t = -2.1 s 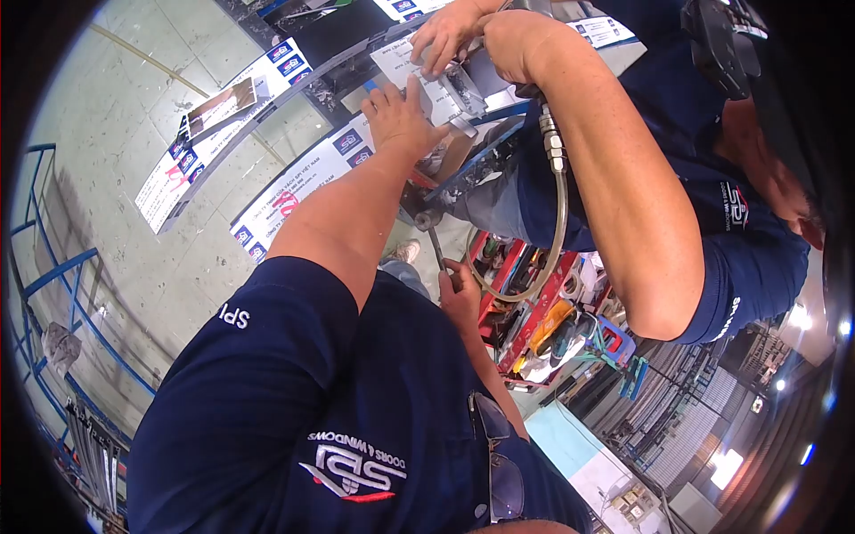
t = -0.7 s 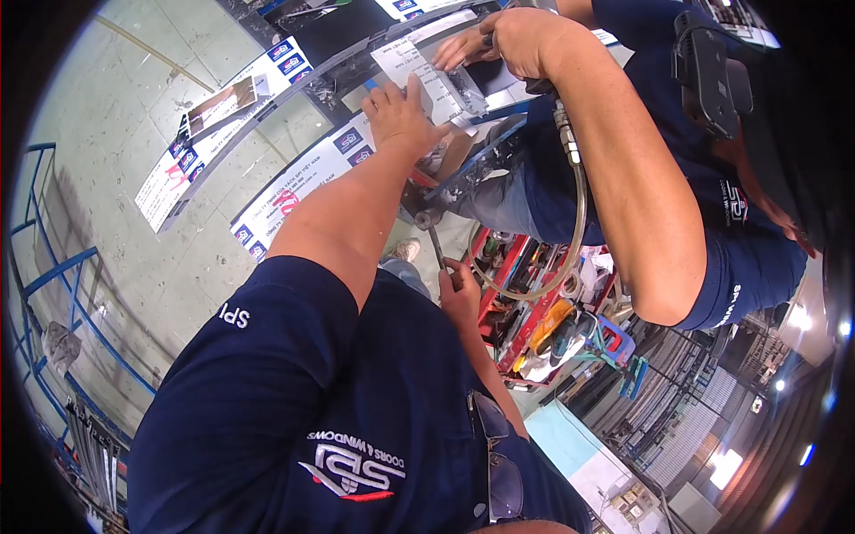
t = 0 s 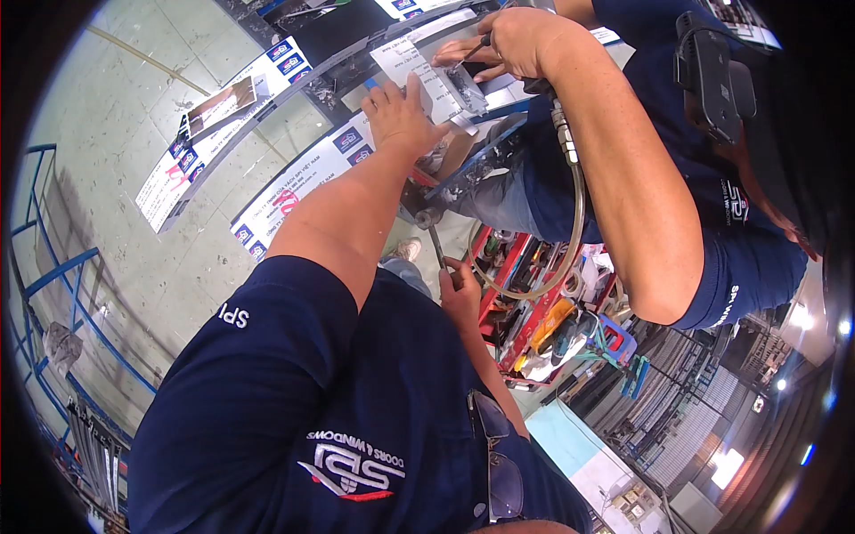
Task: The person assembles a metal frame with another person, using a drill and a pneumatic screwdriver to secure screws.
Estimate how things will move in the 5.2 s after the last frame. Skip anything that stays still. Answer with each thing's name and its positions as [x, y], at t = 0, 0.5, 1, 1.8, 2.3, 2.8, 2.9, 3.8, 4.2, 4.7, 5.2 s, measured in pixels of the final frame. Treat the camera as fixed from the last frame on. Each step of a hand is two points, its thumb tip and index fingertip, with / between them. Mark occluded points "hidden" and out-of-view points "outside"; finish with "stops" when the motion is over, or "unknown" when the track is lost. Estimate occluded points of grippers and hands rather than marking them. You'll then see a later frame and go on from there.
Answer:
small metal hammer with black grip: [437, 247] [438, 247] [438, 246] [437, 247] [447, 244] [468, 158] [467, 152] [457, 117] [463, 112] [468, 189] [461, 162]
right hand: [442, 270]/[444, 260] [443, 270]/[445, 260] [443, 270]/[445, 260] [442, 270]/[445, 260] [448, 269]/[450, 260] [471, 190]/[475, 177] [472, 180]/[475, 169] [464, 143]/[462, 138] [472, 139]/[472, 136] [476, 179]/[463, 181] [467, 154]/[458, 157]

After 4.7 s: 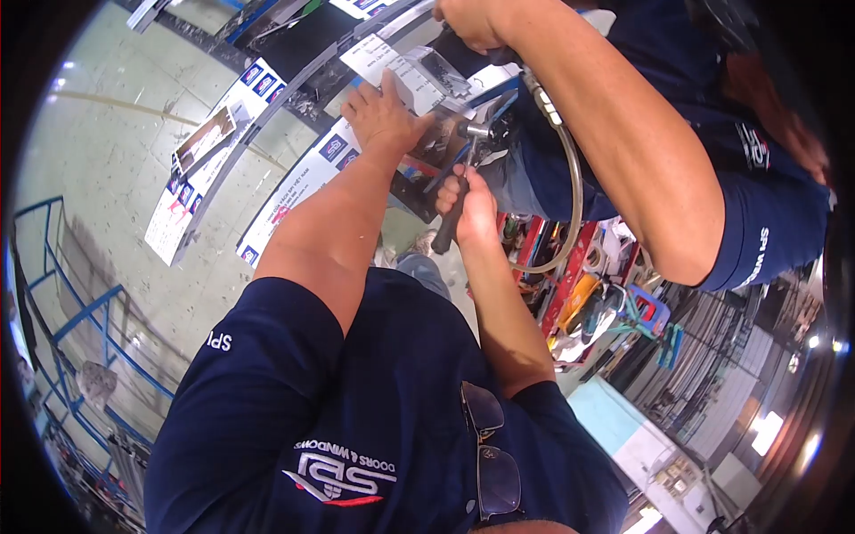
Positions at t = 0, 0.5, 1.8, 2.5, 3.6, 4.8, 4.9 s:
small metal hammer with black grip: [464, 176] [451, 151] [473, 255] [457, 264] [468, 293] [588, 343] [588, 347]
short aluminium profile piece with white printed film: [397, 75] [400, 78] hidden [404, 79] [385, 75] [580, 342] [580, 344]
right hand: [470, 165]/[457, 169] [456, 141]/[446, 145] [470, 265]/[469, 271] [453, 281]/[454, 283] [463, 310]/[465, 311] [566, 361]/[568, 356] [569, 360]/[571, 357]

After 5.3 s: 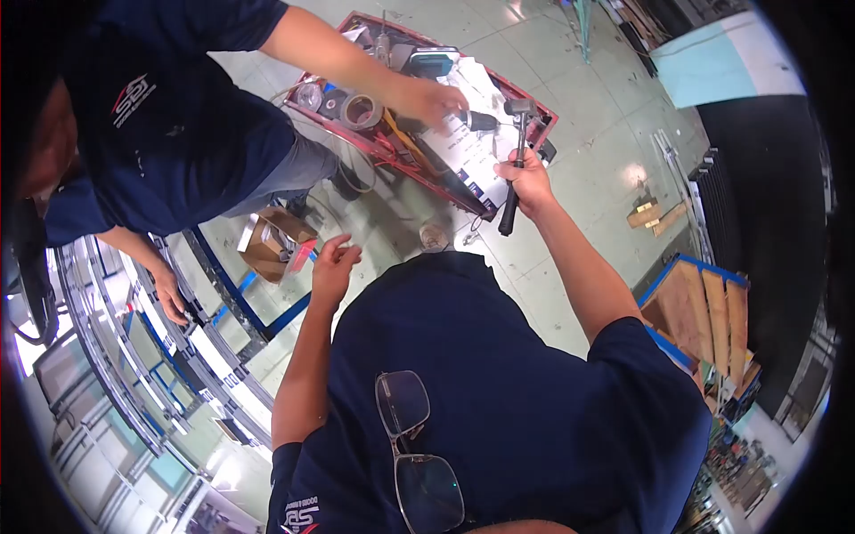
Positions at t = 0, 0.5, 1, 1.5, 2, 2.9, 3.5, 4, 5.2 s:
small metal hammer with black grip: [518, 154] hidden hidden hidden hidden [326, 271] [324, 281] [291, 293] [200, 284]
short aluminium profile piece with white printed film: [478, 163] [293, 138] stops
short dark glossy aluminium profile piece: [232, 431] [232, 431] [232, 431] [232, 431] [230, 423] [189, 411] [177, 359] [164, 348] [187, 374]
left hand: [357, 248]/[350, 238] [327, 323]/[318, 325] [312, 360]/[306, 355] [238, 436]/[220, 440] [242, 433]/[226, 427] [199, 412]/[184, 409] [185, 371]/[168, 359] [174, 358]/[174, 347] [186, 378]/[187, 365]
right hand: [493, 165]/[508, 157] [473, 124]/[474, 120] [484, 128]/[497, 123] [503, 116]/[511, 111] [432, 223]/[439, 216] [348, 279]/[345, 266] [343, 285]/[339, 272] [313, 299]/[307, 286] [220, 302]/[207, 278]

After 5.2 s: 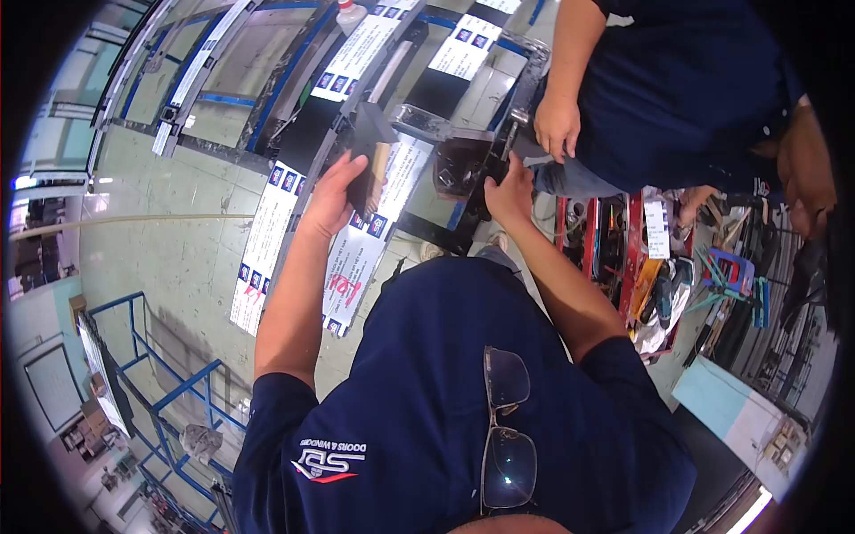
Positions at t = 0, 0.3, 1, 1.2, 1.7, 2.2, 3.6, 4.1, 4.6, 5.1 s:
small metal hammer with black grip: [508, 147] [507, 119] hidden hidden hidden hidden hidden hidden hidden hidden
short dark glossy aluminium profile piece: [367, 158] [433, 164] [426, 121] [422, 123] [467, 209] [416, 135] [427, 123] stops
left hand: [362, 159]/[373, 149] [416, 185]/[418, 135] [401, 136]/[376, 102] [387, 150]/[367, 125] [366, 217]/[358, 205] [375, 149]/[369, 138] [391, 105]/[391, 109] [397, 102]/[396, 112] [398, 103]/[387, 110] [398, 103]/[387, 109]
right hand: [489, 179]/[511, 153] [459, 175]/[464, 119] [450, 144]/[463, 115] [446, 150]/[457, 119] [478, 232]/[487, 196] [438, 162]/[448, 128] [447, 144]/[458, 114] [445, 145]/[453, 117] [450, 144]/[462, 112] [450, 145]/[464, 117]

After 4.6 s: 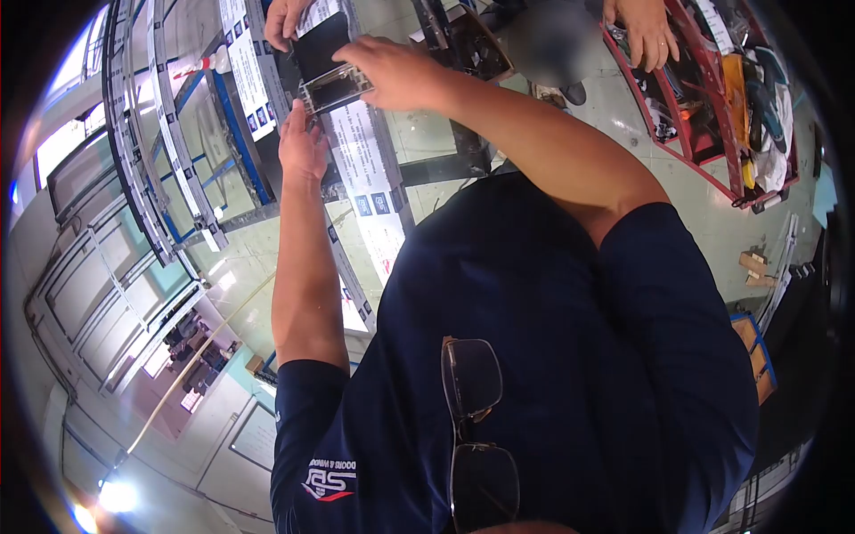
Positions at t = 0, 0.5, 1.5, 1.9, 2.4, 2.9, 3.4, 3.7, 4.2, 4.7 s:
small metal hammer with black grip: hidden hidden hidden hidden [331, 65] [277, 196] [248, 234] stops
left hand: [295, 101]/[304, 104] [295, 100]/[303, 103] [295, 101]/[305, 102] [300, 100]/[310, 105] [292, 148]/[302, 142] [349, 178]/[328, 178] stops
right hand: [365, 91]/[339, 58] [367, 90]/[349, 57] [363, 91]/[347, 66] [362, 93]/[356, 62] [388, 43]/[393, 20] [427, 68]/[422, 52] [506, 141]/[503, 126] [514, 131]/[512, 114] [514, 133]/[511, 119] [315, 147]/[292, 133]

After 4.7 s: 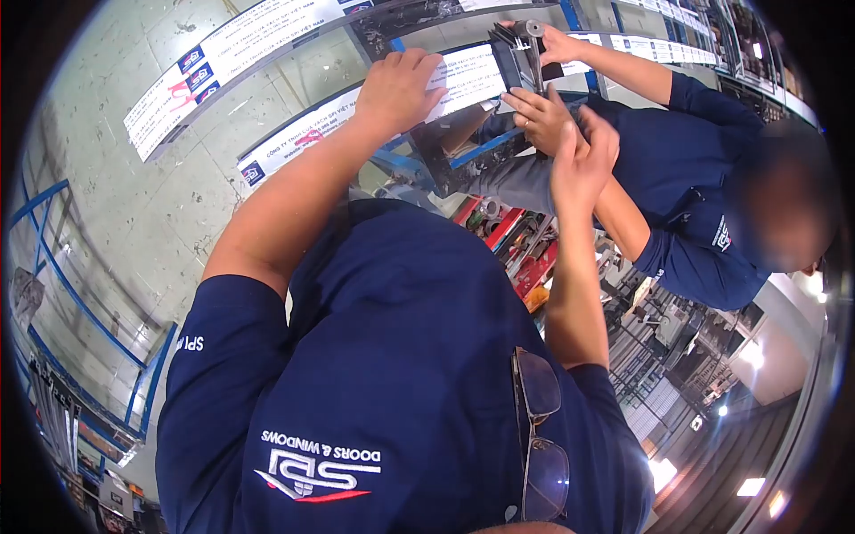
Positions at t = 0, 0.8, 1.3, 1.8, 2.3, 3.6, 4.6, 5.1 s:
small metal hammer with black grip: [537, 67] [539, 53] [587, 68] [610, 97] [574, 63] [557, 147] [574, 70] [568, 72]
left hand: [441, 87]/[439, 56] [441, 85]/[434, 55] [452, 85]/[442, 44] [518, 71]/[469, 31] [521, 69]/[467, 18] [517, 58]/[466, 23] [511, 41]/[460, 20] [519, 30]/[497, 34]
right hand: [566, 123]/[582, 111] [533, 67]/[541, 67] [575, 75]/[578, 75] [578, 110]/[583, 95] [553, 74]/[553, 56] [534, 149]/[540, 141] [554, 78]/[555, 61] [546, 79]/[549, 60]

